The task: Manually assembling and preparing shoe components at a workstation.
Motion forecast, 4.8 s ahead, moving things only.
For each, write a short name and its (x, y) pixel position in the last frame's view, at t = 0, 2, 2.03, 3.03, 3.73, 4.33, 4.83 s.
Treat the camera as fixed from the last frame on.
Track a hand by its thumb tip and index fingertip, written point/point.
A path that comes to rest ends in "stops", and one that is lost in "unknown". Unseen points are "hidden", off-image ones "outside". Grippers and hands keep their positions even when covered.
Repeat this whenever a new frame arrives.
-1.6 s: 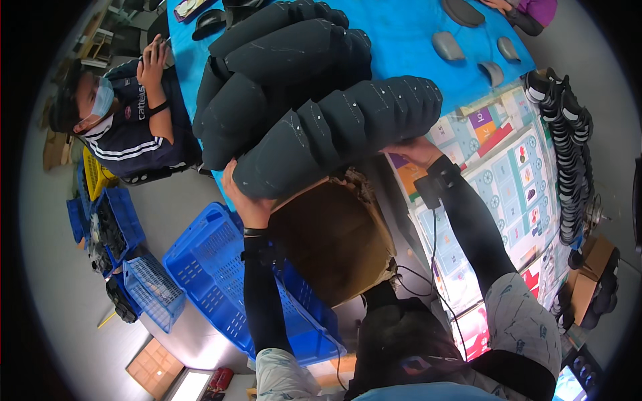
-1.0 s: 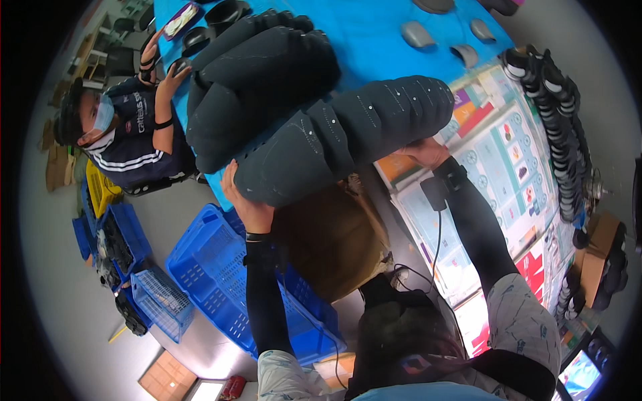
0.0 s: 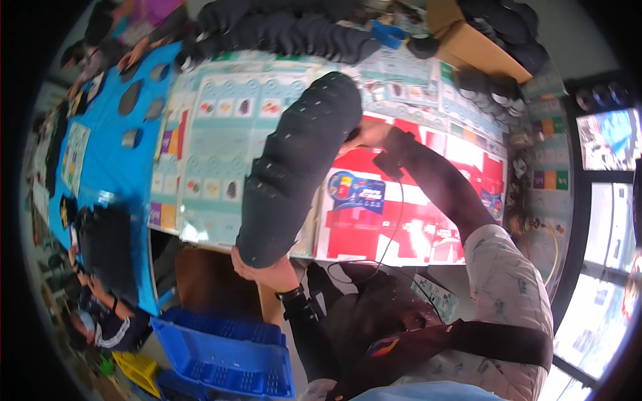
stack of black shoe uppers: (296, 165) (458, 102) stops
left hand: (278, 239)/(238, 246) (407, 104)/(403, 76) (406, 105)/(403, 76) (390, 134)/(366, 95) (318, 340)/(299, 331) (326, 340)/(307, 328) (345, 340)/(326, 321)
right hand: (338, 151)/(323, 140) (466, 127)/(462, 119) (466, 128)/(462, 119) (502, 174)/(498, 167) (445, 313)/(442, 304) (498, 285)/(501, 269) (503, 249)/(528, 225)

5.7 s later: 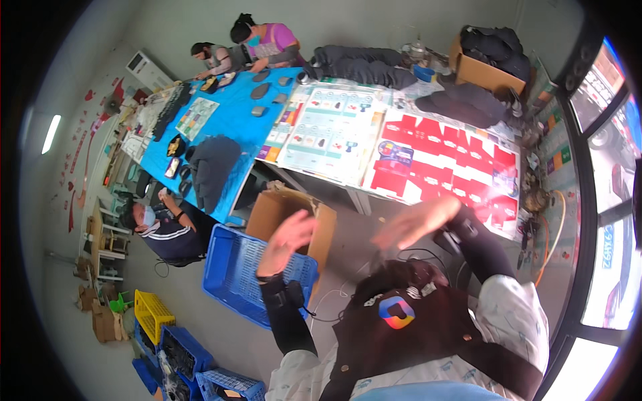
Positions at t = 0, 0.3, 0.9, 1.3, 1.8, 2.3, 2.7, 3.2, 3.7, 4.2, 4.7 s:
black heel piece with white patch: (446, 79) (446, 79) (446, 79) (446, 79) (446, 79) (446, 79) (446, 79) (446, 79) (446, 79) (446, 79) (427, 187)
left hand: (306, 237)/(309, 216) (366, 246)/(357, 236) (391, 226)/(382, 223) (372, 212)/(361, 213) (383, 174)/(373, 167) (239, 209)/(245, 217) (321, 216)/(315, 216) (231, 162)/(213, 135) (459, 116)/(448, 84) (460, 105)/(462, 83) (442, 162)/(446, 165)
right hand: (401, 250)/(382, 228) (468, 247)/(470, 237) (495, 244)/(494, 243) (478, 227)/(477, 227) (481, 214)/(479, 212) (478, 207)/(477, 206) (482, 230)/(481, 231) (504, 244)/(507, 247) (494, 253)/(493, 253) (505, 247)/(504, 246) (477, 197)/(471, 196)

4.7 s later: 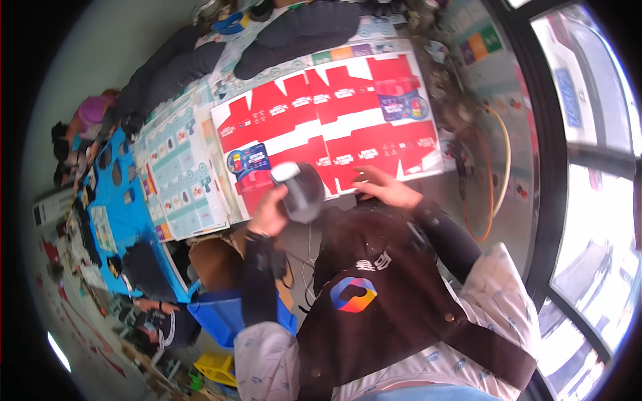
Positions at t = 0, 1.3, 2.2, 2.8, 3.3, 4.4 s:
black heel piece with white patch: (299, 190) (340, 156) (355, 145) stops
glue spray gun with hoses: (457, 153) (461, 154) (453, 178) (454, 176) (458, 166) (443, 174)
left hand: (285, 182)/(296, 171) (335, 154)/(335, 149) (468, 89)/(457, 87) (465, 107)/(458, 99) (462, 112)/(463, 110) (280, 183)/(278, 193)
right hand: (360, 186)/(356, 175) (457, 165)/(466, 159) (447, 189)/(456, 181) (447, 187)/(456, 180) (453, 177)/(464, 168) (440, 190)/(441, 175)

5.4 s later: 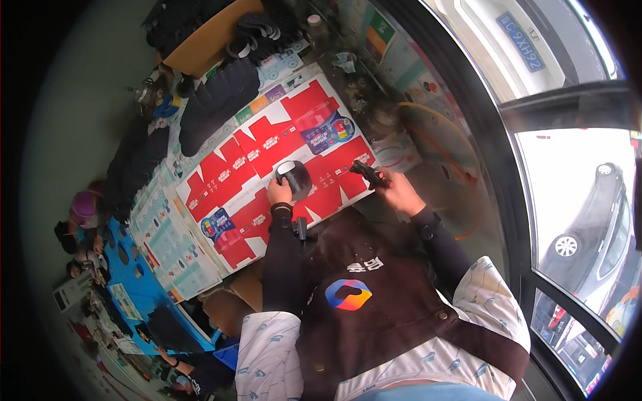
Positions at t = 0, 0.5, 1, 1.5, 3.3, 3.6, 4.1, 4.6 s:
black heel piece with white patch: (294, 179) (302, 145) (302, 144) (303, 142) stops
glue spray gun with hoses: (369, 174) (326, 144) (317, 139) (327, 141) (330, 142) (330, 154) (331, 159) (331, 139)
left hand: (286, 174)/(281, 177) (299, 155)/(292, 152) (296, 151)/(295, 149) (296, 148)/(296, 147) (299, 142)/(295, 145) (304, 142)/(296, 144) stops
right hand: (375, 189)/(375, 177) (332, 156)/(330, 150) (316, 147)/(316, 141) (325, 147)/(326, 142) (335, 149)/(335, 146) (336, 157)/(336, 155) (334, 169)/(334, 164) (335, 146)/(334, 143)

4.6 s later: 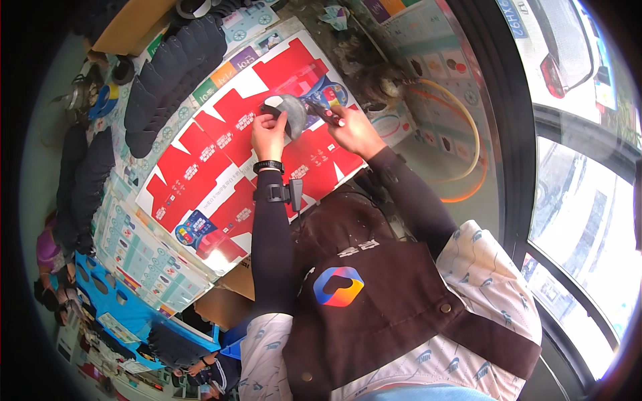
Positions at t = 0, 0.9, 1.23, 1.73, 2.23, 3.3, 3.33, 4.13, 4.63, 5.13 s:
black heel piece with white patch: (286, 114) (279, 119) (276, 121) (276, 121) (276, 121) (280, 118) (281, 116) (160, 236) (116, 243) (110, 250)
glue spray gun with hoses: (325, 113) (296, 108) (290, 111) (288, 123) (292, 122) (303, 132) (306, 129) (329, 120) (300, 152) (301, 172)
left hand: (285, 114)/(272, 117) (249, 130)/(251, 129) (226, 146)/(225, 144) (243, 134)/(245, 133) (248, 129)/(249, 127) (260, 128)/(256, 132) (260, 127)/(256, 131) (162, 242)/(165, 239) (118, 251)/(121, 248) (135, 195)/(133, 194)
right hand: (333, 122)/(328, 117) (304, 120)/(299, 115) (297, 124)/(295, 116) (297, 125)/(294, 123) (300, 128)/(296, 120) (313, 131)/(309, 133) (315, 130)/(310, 131) (342, 133)/(330, 127) (310, 170)/(297, 153) (302, 186)/(300, 172)

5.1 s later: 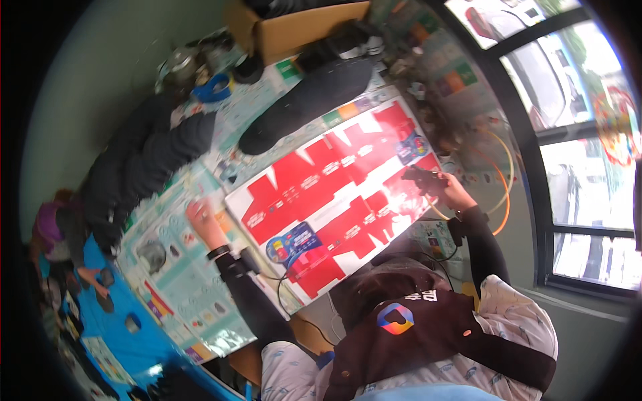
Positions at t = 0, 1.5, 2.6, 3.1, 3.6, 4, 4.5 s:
black heel piece with white patch: (248, 69) (358, 166) (369, 162) stops
glue spray gun with hoses: (424, 180) (411, 151) (418, 150) (421, 156) (419, 157) (416, 165) (419, 156)
left hand: (204, 208)/(199, 207) (369, 161)/(358, 163) (384, 156)/(369, 156) (380, 158)/(366, 158) (375, 160)/(361, 160) (376, 159)/(363, 159) (384, 156)/(370, 156)
right hand: (427, 190)/(422, 182) (418, 155)/(410, 155) (424, 154)/(415, 151) (427, 160)/(421, 158) (425, 159)/(417, 158) (424, 169)/(417, 169) (427, 161)/(421, 159)

